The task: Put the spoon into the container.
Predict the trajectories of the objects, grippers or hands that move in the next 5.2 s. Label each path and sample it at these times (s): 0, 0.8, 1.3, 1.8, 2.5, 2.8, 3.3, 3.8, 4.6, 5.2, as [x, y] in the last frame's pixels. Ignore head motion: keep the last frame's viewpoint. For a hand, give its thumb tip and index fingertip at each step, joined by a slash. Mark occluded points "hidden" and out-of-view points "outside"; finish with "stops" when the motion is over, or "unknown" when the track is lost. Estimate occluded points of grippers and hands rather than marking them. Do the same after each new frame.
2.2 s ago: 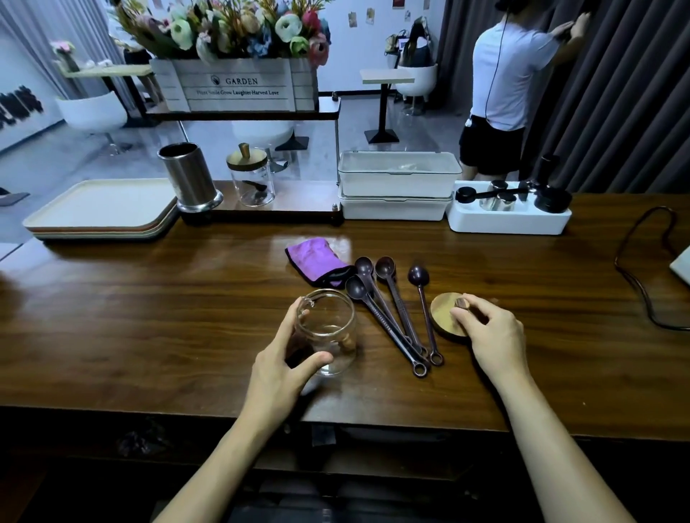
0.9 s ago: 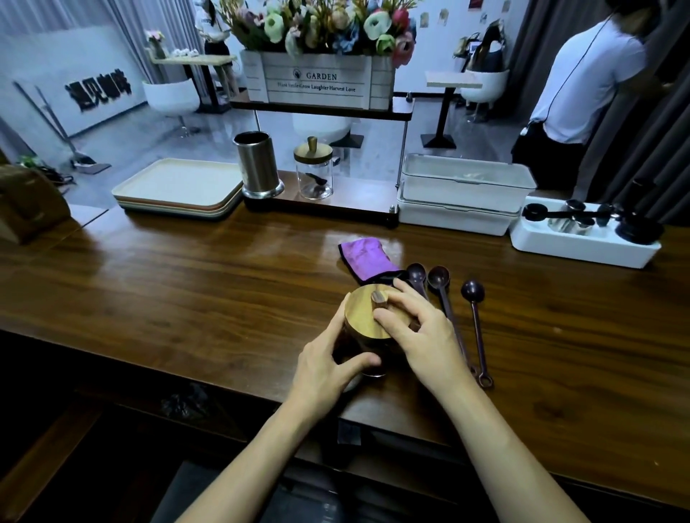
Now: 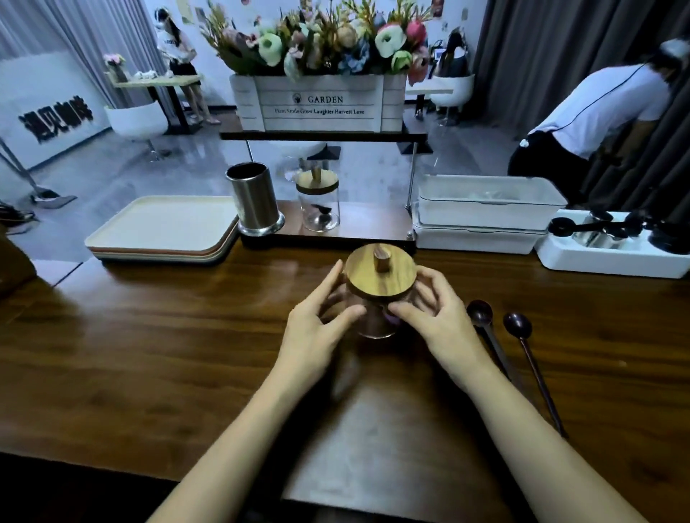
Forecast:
round wooden lid with knob: [381, 270] [371, 190] [372, 180] stops
clear glass jar: [377, 308] [367, 220] [371, 208] stops
stainless steel utensil holder: [253, 199] [253, 199] [253, 199] [253, 199] [253, 199] [254, 199] [251, 207] [314, 290] [401, 370] [401, 366]
dark purple long spoon: [536, 372] [536, 372] [536, 372] [536, 372] [536, 372] [536, 372] [536, 372] [536, 372] [536, 372] [526, 357]
left hand: [360, 313]/[341, 264] [358, 213]/[352, 191] [354, 214]/[351, 197] [342, 225]/[339, 208] [230, 208]/[227, 197] [244, 203]/[221, 181] [239, 210]/[225, 184] [305, 306]/[284, 259] [409, 411]/[374, 339] [405, 402]/[374, 340]
right hand: [389, 311]/[404, 272] [377, 214]/[382, 189] [357, 199]/[379, 181] [367, 202]/[387, 184] [280, 215]/[284, 194] [259, 197]/[277, 182] [252, 204]/[259, 183] [321, 299]/[334, 263] [494, 385]/[490, 358] [541, 372]/[544, 345]

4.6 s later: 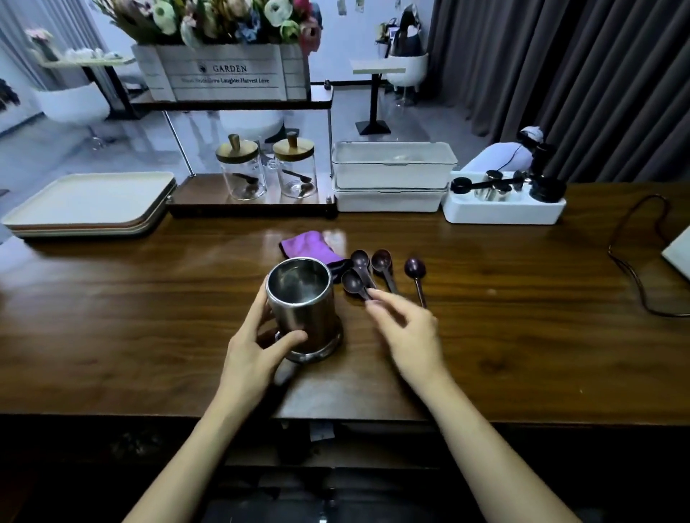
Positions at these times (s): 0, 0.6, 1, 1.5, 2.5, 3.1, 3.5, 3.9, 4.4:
dark purple long spoon: [422, 298] [424, 296] [422, 293] [422, 288] [316, 237] [317, 232] [317, 236] [321, 250] [321, 251]
right hand: [370, 308]/[370, 287] [425, 302]/[430, 280] [427, 301]/[427, 283] [424, 289]/[407, 272] [319, 226]/[309, 212] [332, 209]/[310, 207] [328, 228]/[308, 227] [333, 244]/[310, 251] [327, 247]/[306, 252]

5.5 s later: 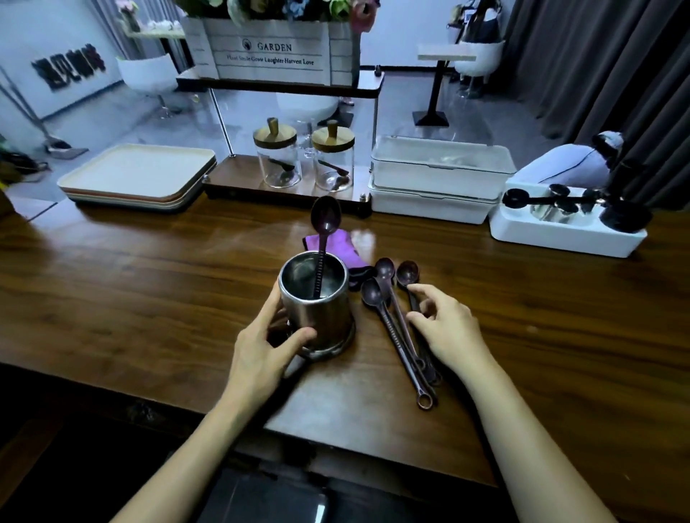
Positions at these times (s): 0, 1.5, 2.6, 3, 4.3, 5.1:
stainless steel utensil holder: [317, 304] [314, 300] [303, 296] [310, 294] stops
reddish-brown long spoon: [417, 313] [352, 215] [305, 250] [306, 243] stops
dark purple long spoon: hidden [410, 310] [410, 310] [421, 303] [370, 226] [338, 255]
left hand: [316, 335]/[287, 277] [318, 330]/[281, 270] [311, 321]/[266, 267] [313, 325]/[274, 268] stops
right hand: [406, 311]/[405, 286] [401, 212]/[381, 197] [361, 254]/[334, 257] [426, 297]/[415, 281] [374, 226]/[374, 201] [325, 268]/[326, 243]

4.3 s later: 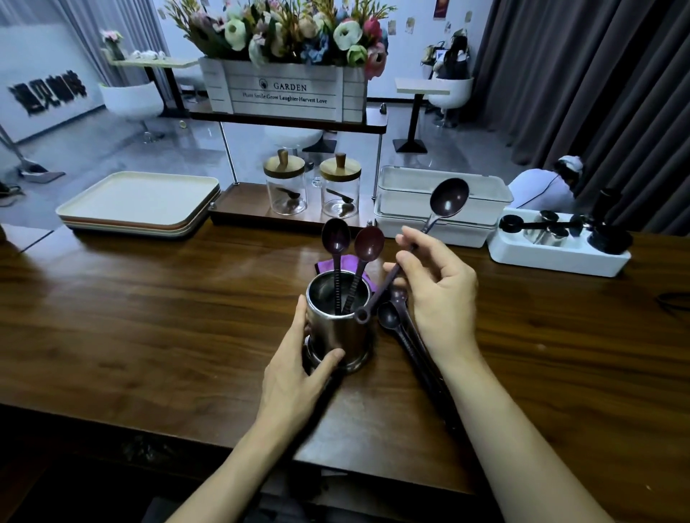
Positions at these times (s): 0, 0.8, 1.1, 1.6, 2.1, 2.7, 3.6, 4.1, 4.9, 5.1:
dark purple long spoon: [408, 256] [372, 283] [369, 284] [365, 289] [362, 280] [359, 274] stops
dark purple long spoon: [419, 340] [419, 340] [419, 340] [419, 340] [419, 340] [419, 340] [448, 328] [424, 269] [381, 278] [376, 281]
right hand: [403, 255]/[403, 231] [356, 295]/[355, 271] [351, 303]/[346, 278] [363, 308]/[363, 274] [352, 322]/[351, 284] [420, 317]/[411, 297] [446, 316]/[426, 305] [432, 261]/[431, 235] [370, 296]/[367, 267] [362, 297]/[361, 267]

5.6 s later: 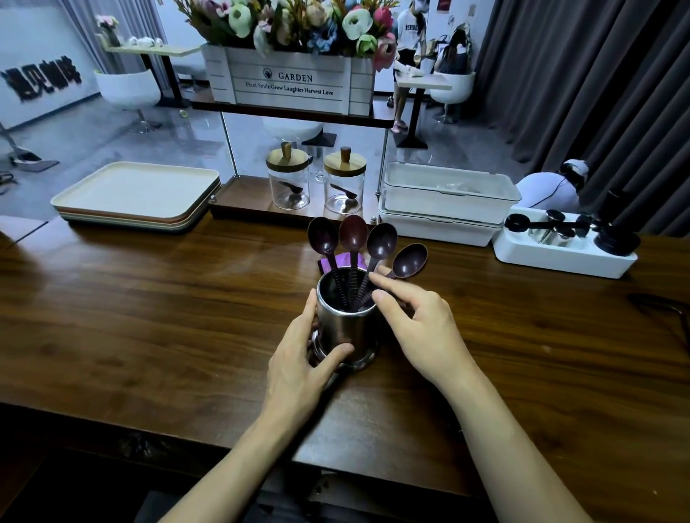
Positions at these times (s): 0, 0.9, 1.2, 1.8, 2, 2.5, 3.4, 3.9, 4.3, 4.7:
dark purple long spoon: [441, 365] [441, 365] [441, 365] [442, 359] [444, 358] [441, 346] [407, 262] [384, 276] [376, 285] [372, 292]
right hand: [377, 293]/[369, 269] [388, 305]/[375, 287] [445, 316]/[434, 302] [431, 344]/[421, 320] [433, 341]/[422, 320] [440, 314]/[426, 297] [429, 257]/[427, 237] [392, 278]/[383, 262] [375, 293]/[368, 269] [378, 302]/[370, 281]

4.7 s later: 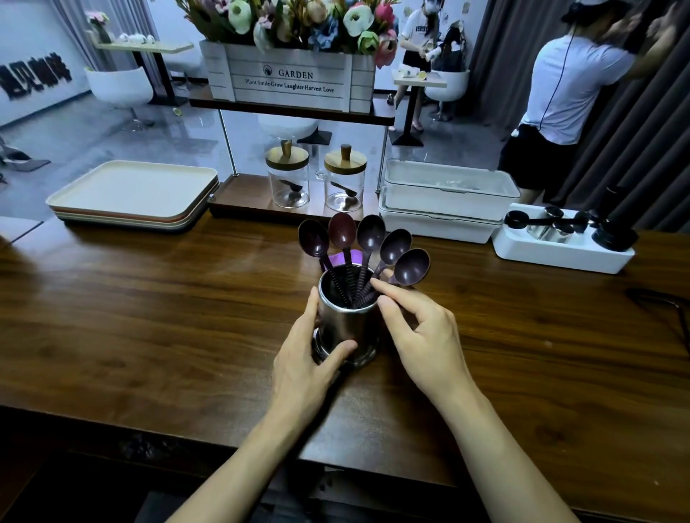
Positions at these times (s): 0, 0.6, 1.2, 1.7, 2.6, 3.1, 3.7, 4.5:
dark purple long spoon: [364, 266] [364, 266] [364, 266] [364, 266] [364, 266] [364, 266] [364, 266] [348, 261]
dark purple long spoon: [375, 275] [375, 275] [375, 275] [375, 275] [375, 275] [375, 275] [375, 275] [364, 264]
dark purple long spoon: [381, 289] [383, 282] [383, 282] [383, 282] [383, 282] [383, 282] [383, 282] [366, 268]
dark purple long spoon: hidden [427, 359] [443, 357] [447, 277] [411, 278] [398, 287] [397, 286] [393, 284]
right hand: [383, 299]/[375, 278] [426, 351]/[422, 331] [437, 340]/[421, 323] [466, 261]/[463, 232] [420, 291]/[421, 254] [397, 303]/[393, 270] [386, 300]/[385, 274] [372, 299]/[380, 274]

